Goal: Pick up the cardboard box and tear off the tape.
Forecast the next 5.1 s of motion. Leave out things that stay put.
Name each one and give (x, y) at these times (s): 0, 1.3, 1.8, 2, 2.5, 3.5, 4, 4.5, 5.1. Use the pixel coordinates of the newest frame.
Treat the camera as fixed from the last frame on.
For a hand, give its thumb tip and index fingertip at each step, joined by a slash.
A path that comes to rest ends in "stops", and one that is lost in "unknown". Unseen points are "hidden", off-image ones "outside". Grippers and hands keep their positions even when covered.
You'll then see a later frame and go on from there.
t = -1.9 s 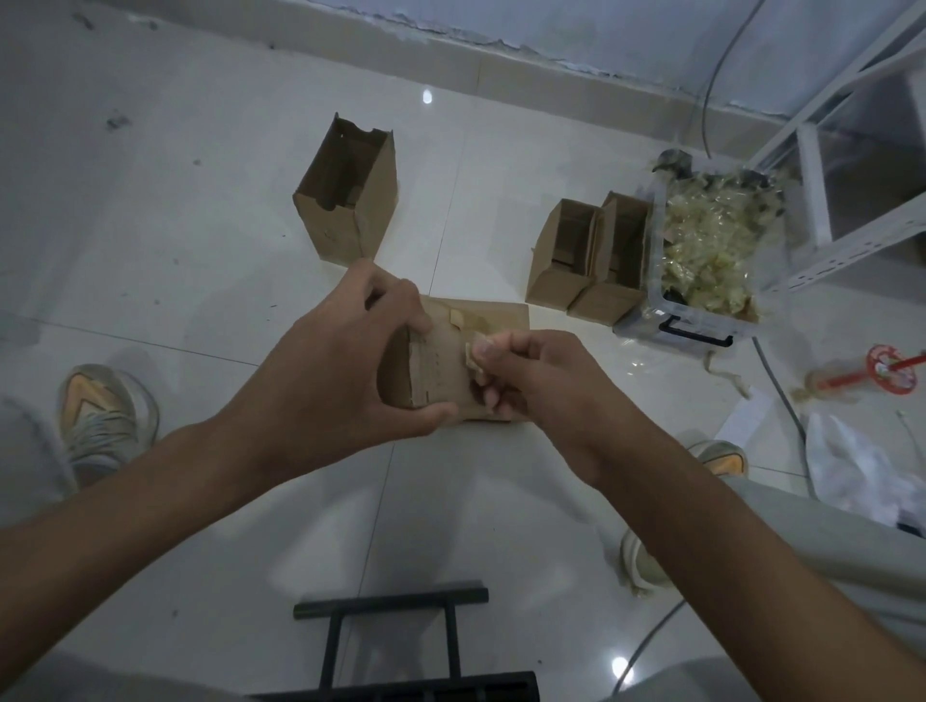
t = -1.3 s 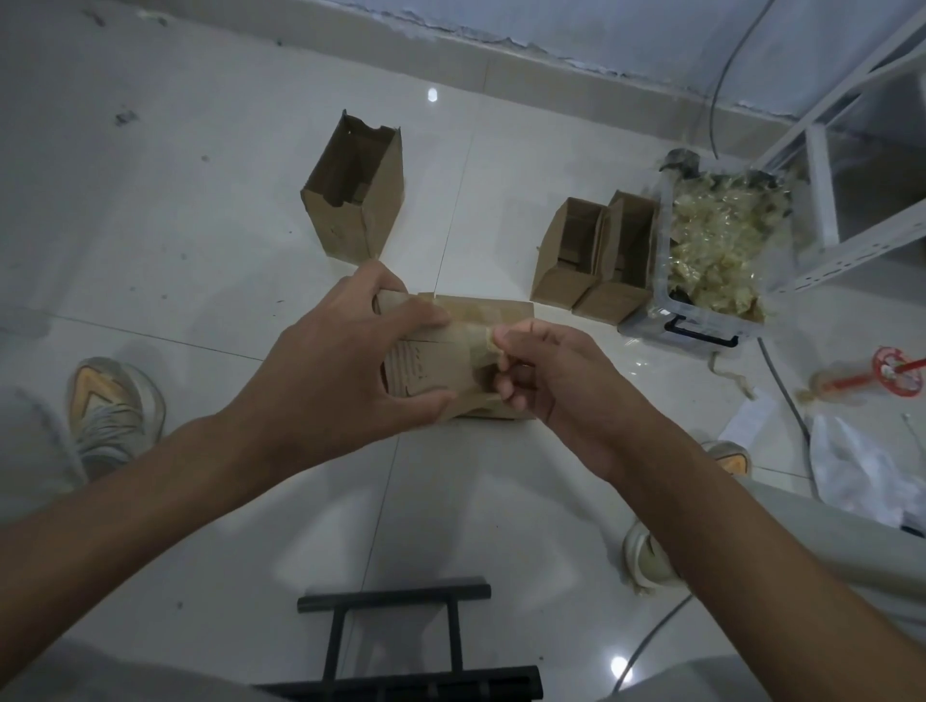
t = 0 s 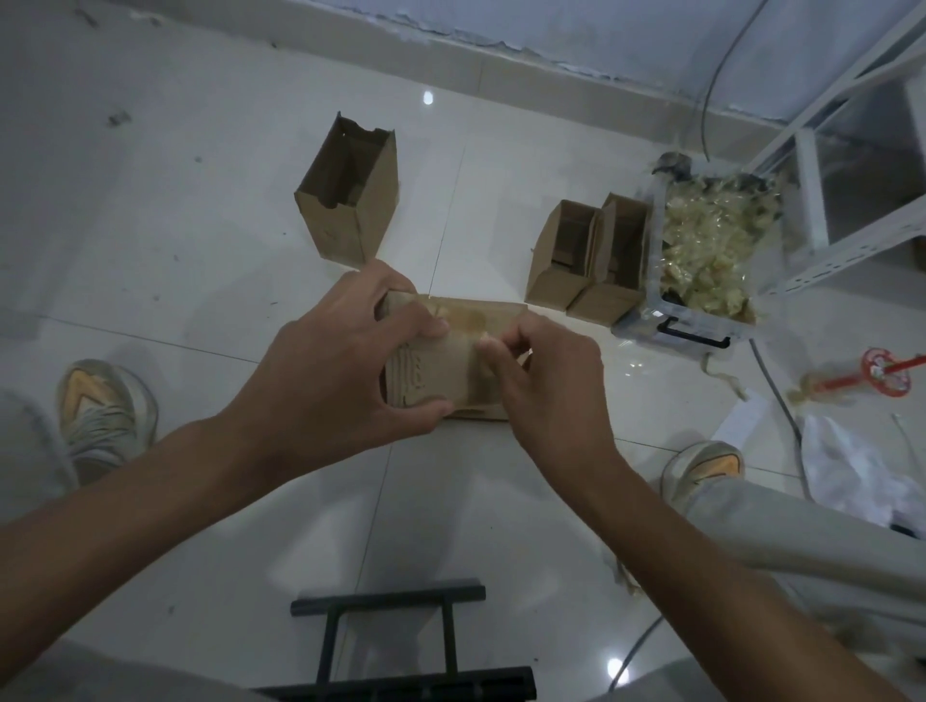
small brown cardboard box: (437, 362) (423, 379) (409, 387) (397, 411) (403, 414) (422, 401) (417, 416) (408, 401) (396, 412)
strip of clear yellowish tape: (480, 344) (480, 343) (472, 351) (453, 363) (466, 359) (454, 364) (461, 393) (445, 368) (476, 369)
left hand: (455, 410)/(437, 331) (440, 391)/(423, 321) (401, 326)/(395, 337) (396, 310)/(397, 327) (458, 399)/(438, 338) (436, 454)/(422, 364) (427, 462)/(425, 361) (411, 457)/(406, 354) (436, 431)/(430, 326)
right hand: (487, 335)/(498, 366) (484, 331)/(481, 365) (479, 339)/(473, 369) (465, 352)/(458, 380) (478, 347)/(472, 376) (434, 380)/(453, 384) (464, 384)/(475, 411) (428, 379)/(459, 392) (474, 360)/(490, 386)

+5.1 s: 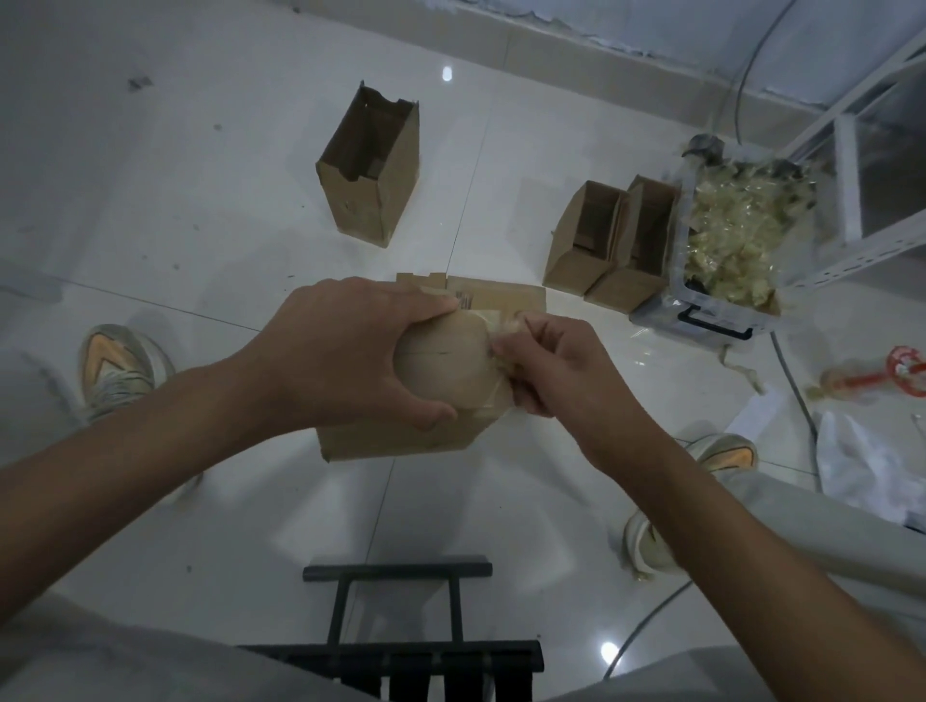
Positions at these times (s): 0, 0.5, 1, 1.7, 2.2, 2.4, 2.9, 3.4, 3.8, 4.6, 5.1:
small brown cardboard box: (420, 384) (378, 398) (380, 363) (365, 282) (318, 351) (313, 336) (317, 338) (314, 328) (321, 328) (398, 275) (416, 233)
strip of clear yellowish tape: (501, 344) (463, 363) (515, 334) (493, 236) (463, 295) (449, 277) (444, 314) (441, 292) (457, 256) (465, 188) (481, 173)
left hand: (461, 404)/(454, 300) (442, 410)/(434, 327) (448, 312)/(503, 251) (454, 202)/(472, 225) (389, 289)/(441, 267) (379, 278)/(436, 249) (403, 301)/(433, 290) (406, 284)/(422, 283) (392, 261)/(425, 260) (451, 256)/(446, 174) (451, 247)/(445, 153)
right hand: (498, 336)/(514, 362) (470, 414)/(466, 394) (541, 329)/(572, 341) (503, 236)/(517, 241) (479, 285)/(485, 291) (465, 268)/(455, 248) (458, 309)/(465, 318) (451, 288)/(447, 299) (480, 261)/(477, 268) (489, 223)/(504, 248) (520, 200)/(533, 217)

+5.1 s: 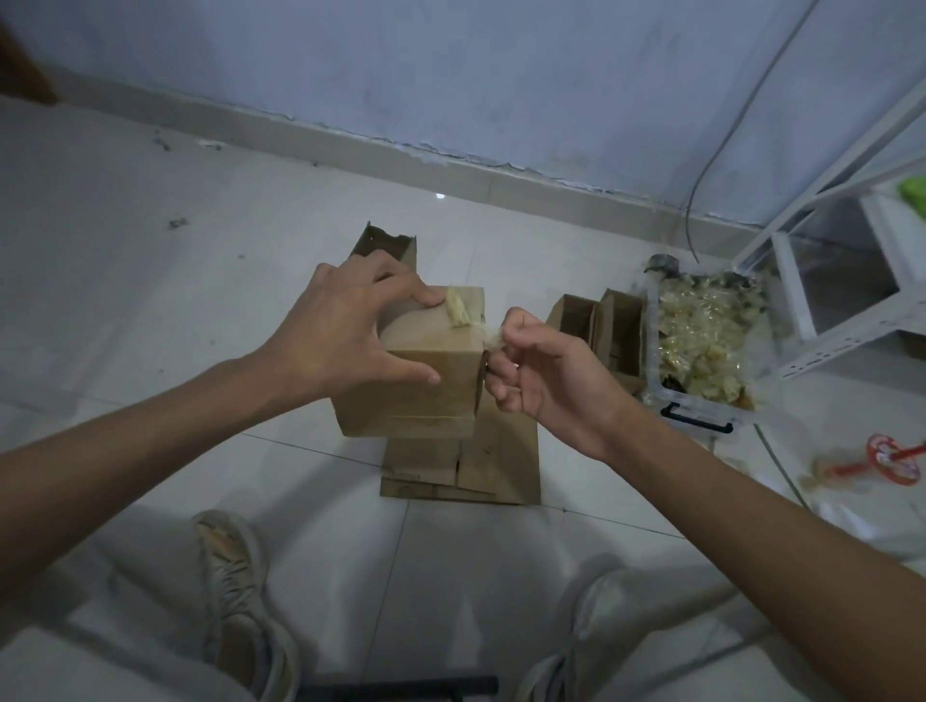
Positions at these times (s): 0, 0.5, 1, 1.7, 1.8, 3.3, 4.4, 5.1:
small brown cardboard box: (415, 365) (435, 351) (437, 367) (440, 409) (438, 409) (419, 413) (438, 399) (451, 406)
strip of clear yellowish tape: (469, 317) (476, 336) (515, 331) (491, 326) (489, 321) (478, 357) (513, 362) (495, 348)
left hand: (445, 377)/(439, 299) (439, 396)/(441, 320) (458, 391)/(454, 312) (492, 400)/(477, 318) (487, 398)/(476, 322) (464, 455)/(473, 361) (458, 452)/(462, 347) (460, 458)/(470, 362)
right hand: (502, 336)/(513, 350) (470, 353)/(494, 362) (520, 319)/(523, 339) (484, 347)/(491, 373) (490, 341)/(496, 364) (462, 361)/(482, 365) (529, 331)/(527, 355) (504, 349)/(505, 331)

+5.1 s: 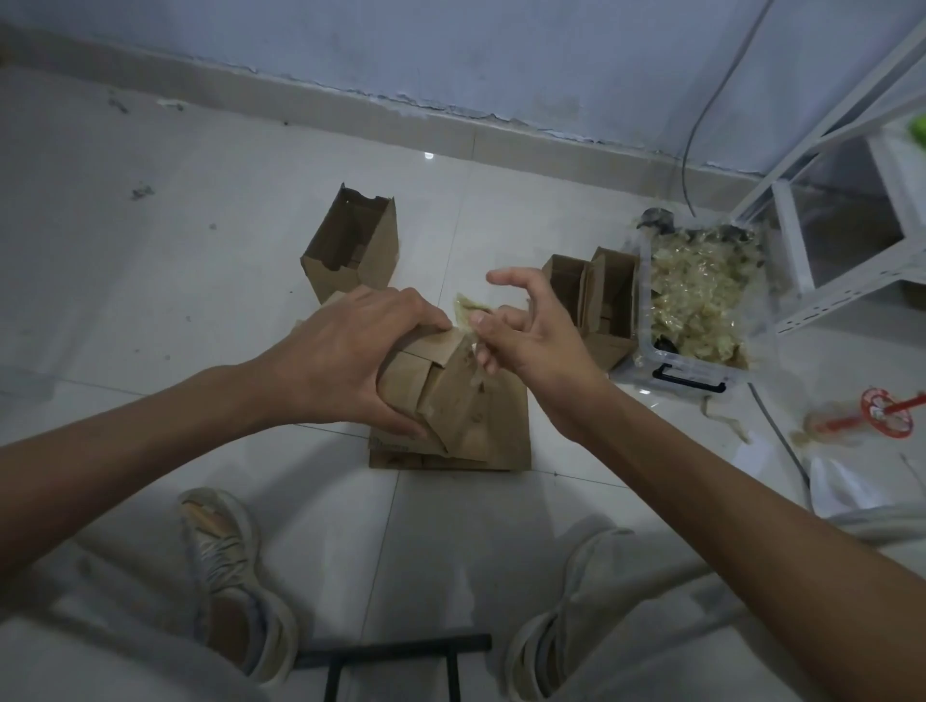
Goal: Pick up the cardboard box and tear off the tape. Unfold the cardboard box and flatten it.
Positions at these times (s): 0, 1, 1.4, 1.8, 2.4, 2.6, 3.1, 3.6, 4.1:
small brown cardboard box: (422, 379) (443, 420) (418, 385) (455, 352) (599, 297) (636, 286) (606, 294) (442, 295) (384, 377)
strip of clear yellowish tape: (470, 316) (482, 345) (526, 344) (536, 322) (732, 262) (741, 279) hidden hidden hidden
left hand: (433, 434)/(443, 332) (401, 433)/(443, 334) (399, 415)/(425, 317) (458, 383)/(475, 286) (626, 330)/(656, 253) (664, 314)/(692, 254) (622, 328)/(663, 267) (436, 351)/(429, 236) (345, 346)/(334, 319)
right hand: (480, 317)/(481, 297) (484, 336)/(508, 356) (534, 323)/(517, 340) (537, 297)/(535, 330) (731, 261)/(719, 281) (759, 270)/(735, 287) (683, 266)/(670, 269) (467, 318)/(478, 302) (382, 408)/(431, 359)

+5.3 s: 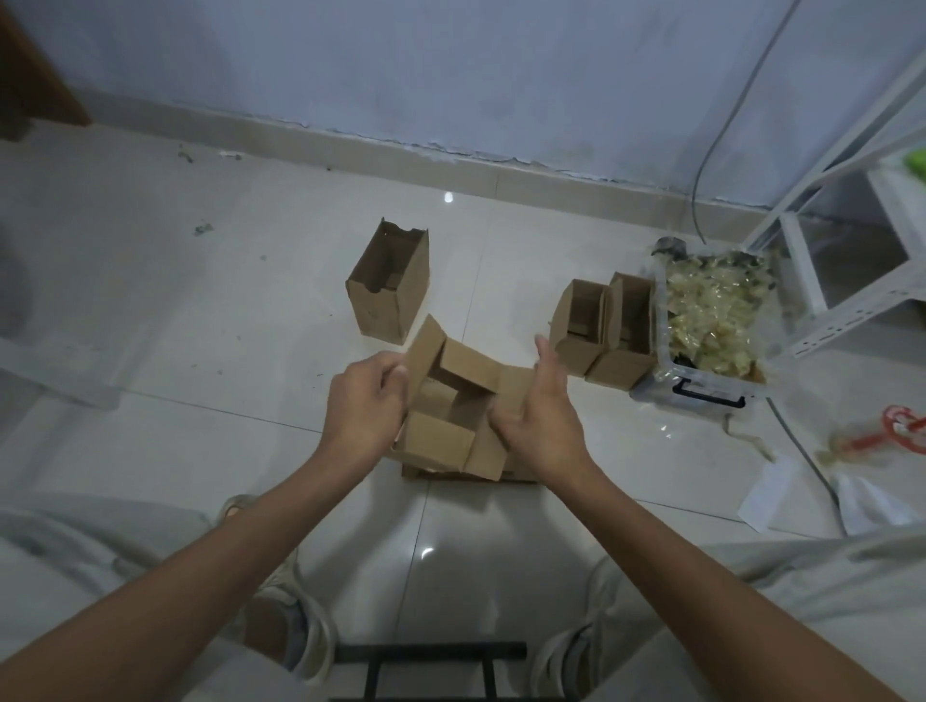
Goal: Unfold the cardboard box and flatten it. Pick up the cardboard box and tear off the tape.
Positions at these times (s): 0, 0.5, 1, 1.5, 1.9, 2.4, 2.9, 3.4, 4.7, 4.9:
small brown cardboard box: (456, 405) (457, 425) (456, 395) (460, 365) (462, 410) (491, 407) (483, 408) (481, 408) (478, 415) (478, 415)
small brown cardboard box: (577, 327) (577, 327) (577, 327) (577, 327) (577, 327) (577, 327) (577, 327) (577, 327) (549, 265) (527, 257)
left hand: (391, 362)/(409, 375) (424, 368)/(408, 363) (403, 385)/(403, 367) (390, 348)/(423, 359) (427, 393)/(383, 367) (457, 398)/(437, 397) (457, 408)/(426, 378) (457, 407)/(418, 373) (521, 319)/(503, 216) (486, 305)/(494, 180)
right hand: (493, 406)/(532, 342) (516, 390)/(518, 417) (513, 374)/(525, 316) (539, 344)/(520, 350) (520, 411)/(520, 403) (524, 410)/(548, 417) (508, 414)/(546, 409) (508, 406)/(547, 415) (626, 240)/(628, 252) (594, 230)/(638, 220)

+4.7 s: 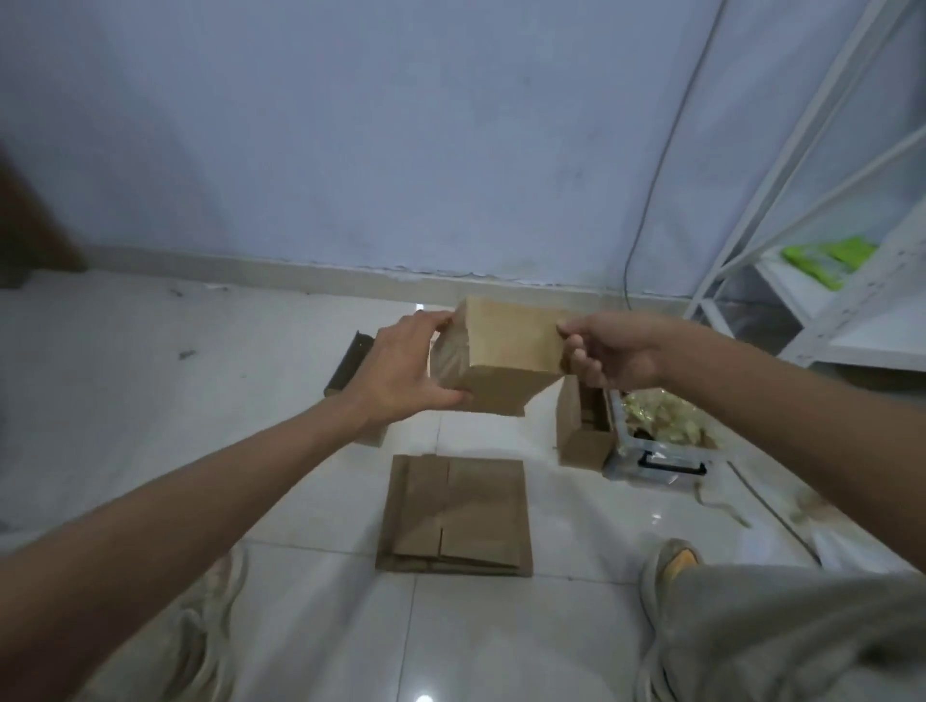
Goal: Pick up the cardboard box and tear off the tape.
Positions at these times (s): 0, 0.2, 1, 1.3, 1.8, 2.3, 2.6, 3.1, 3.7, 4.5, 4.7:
small brown cardboard box: (499, 355) (478, 350) (446, 357) (408, 366) (396, 386) (391, 382) (390, 390) (392, 399) (392, 410) stops
left hand: (479, 401)/(456, 318) (446, 391)/(444, 293) (418, 396)/(423, 299) (419, 406)/(430, 297) (432, 430)/(428, 336) (438, 416)/(414, 328) (437, 400)/(410, 326) (437, 404)/(404, 333) (436, 408)/(401, 342) (434, 401)/(399, 333) (436, 401)/(399, 335)
right hand: (557, 329)/(559, 338) (523, 324)/(561, 313) (469, 417)/(480, 332) (452, 393)/(454, 306) (443, 413)/(428, 392) (432, 393)/(442, 381) (436, 380)/(444, 382) (434, 379)/(445, 378) (450, 373)/(436, 355) (442, 373)/(453, 380) (439, 378)/(449, 380)

